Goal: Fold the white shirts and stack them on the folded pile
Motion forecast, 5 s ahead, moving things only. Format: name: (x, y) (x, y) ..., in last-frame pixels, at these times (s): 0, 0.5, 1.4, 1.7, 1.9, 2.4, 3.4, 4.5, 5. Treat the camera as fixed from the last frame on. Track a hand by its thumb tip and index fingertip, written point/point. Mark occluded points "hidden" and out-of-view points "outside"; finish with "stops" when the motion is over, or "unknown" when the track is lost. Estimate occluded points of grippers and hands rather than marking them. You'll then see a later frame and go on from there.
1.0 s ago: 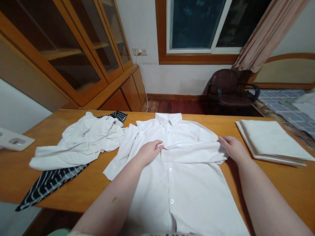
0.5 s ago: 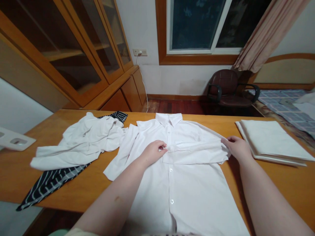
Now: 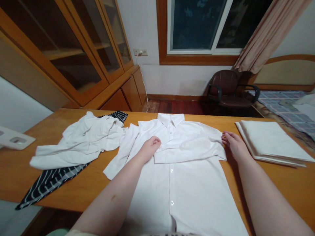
left hand: (160, 145)/(160, 143) (154, 140)/(156, 137) (156, 141)/(154, 142) (154, 142)/(153, 142) (156, 140)/(155, 142) (159, 141)/(157, 141) (156, 138)/(156, 136) (139, 136)/(142, 132) (151, 144)/(148, 147)
right hand: (225, 133)/(224, 133) (220, 136)/(221, 135) (215, 140)/(217, 139) (214, 140)/(213, 140) (214, 143)/(213, 141) (219, 138)/(222, 139) (221, 137)/(224, 137) (220, 143)/(220, 142) (217, 146)/(218, 146)

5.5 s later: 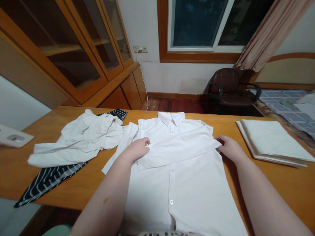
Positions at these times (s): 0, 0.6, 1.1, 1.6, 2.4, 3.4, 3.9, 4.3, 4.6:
left hand: (146, 148)/(150, 145) (156, 146)/(156, 143) (156, 146)/(155, 144) (149, 146)/(148, 143) (149, 146)/(148, 143) (166, 151)/(167, 139) (166, 151)/(168, 139) (180, 139)/(176, 133) (205, 130)/(201, 120)
right hand: (216, 146)/(214, 141) (215, 131)/(214, 130) (200, 125)/(204, 128) (204, 120)/(208, 125) (207, 126)/(209, 127) (214, 147)/(212, 141) (216, 149)/(217, 150) (211, 153)/(204, 152) (209, 153)/(204, 155)

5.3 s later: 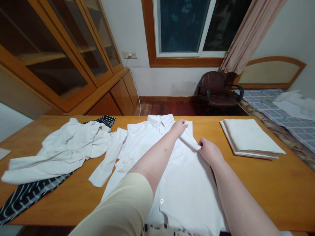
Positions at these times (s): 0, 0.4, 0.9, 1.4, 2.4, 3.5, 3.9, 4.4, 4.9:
left hand: (186, 126)/(185, 124) (188, 129)/(186, 123) (170, 163)/(170, 145) (151, 159)/(153, 145) (137, 153)/(135, 150) (139, 149)/(138, 150) stops
right hand: (202, 148)/(200, 147) (201, 149)/(201, 148) (203, 147)/(202, 144) (206, 148)/(205, 147) (207, 150)/(206, 148) (204, 134)/(202, 136) (195, 132)/(198, 135) (200, 133)/(200, 133) (203, 124)/(200, 126)

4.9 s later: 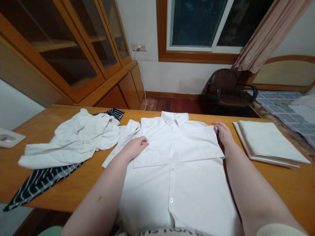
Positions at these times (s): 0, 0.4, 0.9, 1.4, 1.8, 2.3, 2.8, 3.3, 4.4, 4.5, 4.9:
left hand: (148, 144)/(147, 145) (148, 144)/(147, 145) (148, 144)/(147, 144) (148, 143)/(147, 145) (144, 140)/(144, 141) (144, 135)/(144, 137) (140, 132)/(141, 134) (140, 135)/(140, 137) (136, 139)/(134, 144) (135, 142)/(131, 143) (135, 146)/(134, 146)
right hand: (217, 124)/(212, 126) (207, 120)/(210, 125) (204, 125)/(209, 125) (210, 118)/(212, 122) (216, 133)/(218, 132) (211, 153)/(211, 139) (217, 142)/(216, 143) (215, 146)/(216, 145) (217, 146)/(220, 146) stops

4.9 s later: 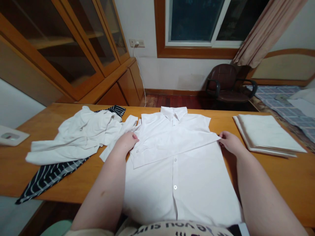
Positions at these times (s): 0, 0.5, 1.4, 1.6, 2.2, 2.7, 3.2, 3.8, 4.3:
left hand: (138, 141)/(137, 141) (148, 138)/(147, 139) (148, 145)/(144, 148) (147, 147)/(143, 148) (152, 145)/(153, 140) (198, 126)/(195, 121) (204, 122)/(204, 119) (206, 121)/(208, 112) (204, 127)/(208, 116)
right hand: (218, 139)/(221, 139) (217, 139)/(218, 139) (220, 141)/(219, 139) (218, 142)/(218, 142) (212, 136)/(217, 141) (209, 140)/(215, 142) (210, 142)/(213, 142) (215, 132)/(216, 134) (214, 130)/(214, 135)

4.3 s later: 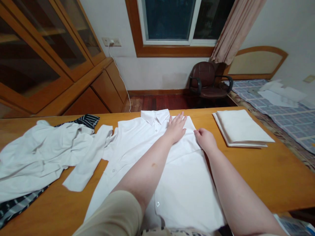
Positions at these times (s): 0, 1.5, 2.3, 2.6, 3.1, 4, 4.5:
left hand: (185, 129)/(188, 117) (138, 146)/(139, 136) (139, 147)/(139, 136) unknown
right hand: (195, 130)/(196, 135) (186, 119)/(188, 120) (186, 120)/(183, 119) (185, 120)/(183, 119) (184, 121)/(185, 120) (180, 120)/(180, 123) (185, 118)/(188, 119)

